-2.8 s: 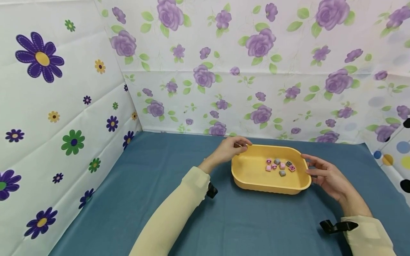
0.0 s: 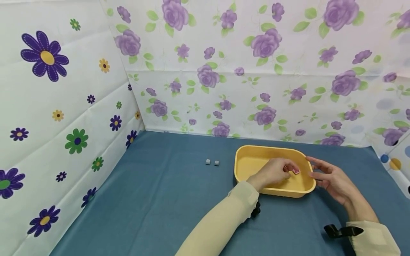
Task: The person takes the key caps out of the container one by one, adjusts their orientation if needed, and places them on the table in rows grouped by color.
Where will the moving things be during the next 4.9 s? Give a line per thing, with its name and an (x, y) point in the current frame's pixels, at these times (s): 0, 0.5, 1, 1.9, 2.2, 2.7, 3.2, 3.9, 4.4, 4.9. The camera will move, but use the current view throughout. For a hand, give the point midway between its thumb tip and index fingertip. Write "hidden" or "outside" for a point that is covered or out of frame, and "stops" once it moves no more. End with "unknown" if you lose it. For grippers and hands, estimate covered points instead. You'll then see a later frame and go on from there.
gray key cap: hidden hidden hidden hidden hidden hidden (288, 161) (273, 157) (262, 154) (249, 152)
left hand: (289, 172) (290, 176) (290, 179) (293, 175) (293, 174) (296, 165) (288, 159) (274, 155) (261, 152) (249, 149)

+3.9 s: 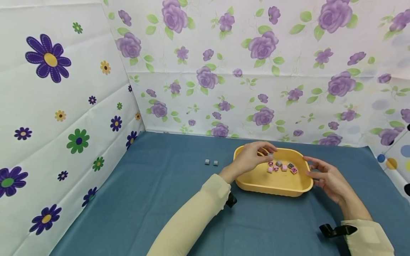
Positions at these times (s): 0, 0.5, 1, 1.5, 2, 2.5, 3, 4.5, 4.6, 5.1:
gray key cap: (270, 156) (259, 153) (247, 151) (231, 150) (219, 150) (210, 150) (203, 151) (199, 161) stops
left hand: (271, 154) (259, 151) (247, 149) (231, 147) (220, 148) (210, 148) (202, 147) (199, 157) (199, 157) (199, 152)

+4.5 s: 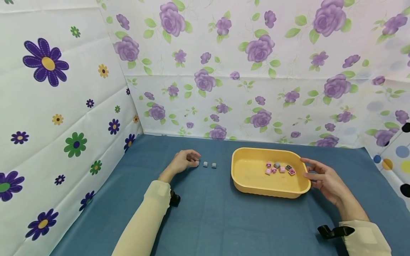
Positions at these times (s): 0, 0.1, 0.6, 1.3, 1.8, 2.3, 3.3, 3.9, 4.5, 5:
left hand: (197, 159) (197, 159) (197, 154) (214, 146) (223, 144) (233, 142) (253, 144) (262, 144) (270, 146) (274, 149)

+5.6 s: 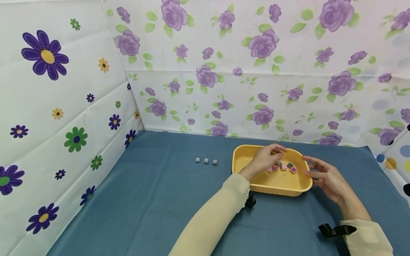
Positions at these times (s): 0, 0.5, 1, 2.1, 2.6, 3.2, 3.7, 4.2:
gray key cap: (279, 163) (279, 163) (282, 169) (284, 178) (285, 181) (289, 177) (290, 170) (288, 164)
left hand: (280, 152) (279, 155) (280, 160) (286, 173) (285, 179) (289, 175) (290, 166) (287, 161)

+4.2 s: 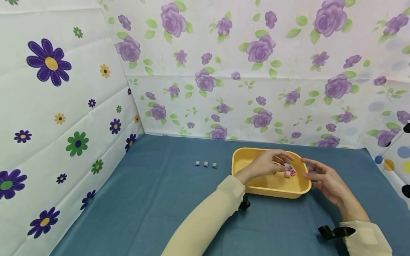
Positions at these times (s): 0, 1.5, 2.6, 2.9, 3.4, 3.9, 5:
gray key cap: (287, 166) (246, 151) (228, 147) (220, 146) (205, 147) (195, 150) (189, 161)
left hand: (286, 163) (245, 149) (228, 144) (220, 143) (205, 145) (196, 147) (189, 157)

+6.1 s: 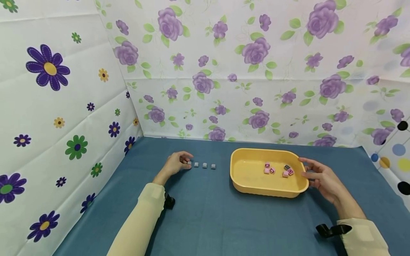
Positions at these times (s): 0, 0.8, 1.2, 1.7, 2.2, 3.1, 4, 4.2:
left hand: (190, 161) (195, 148) (206, 145) (219, 144) (228, 145) (239, 146) (253, 149) (256, 150)

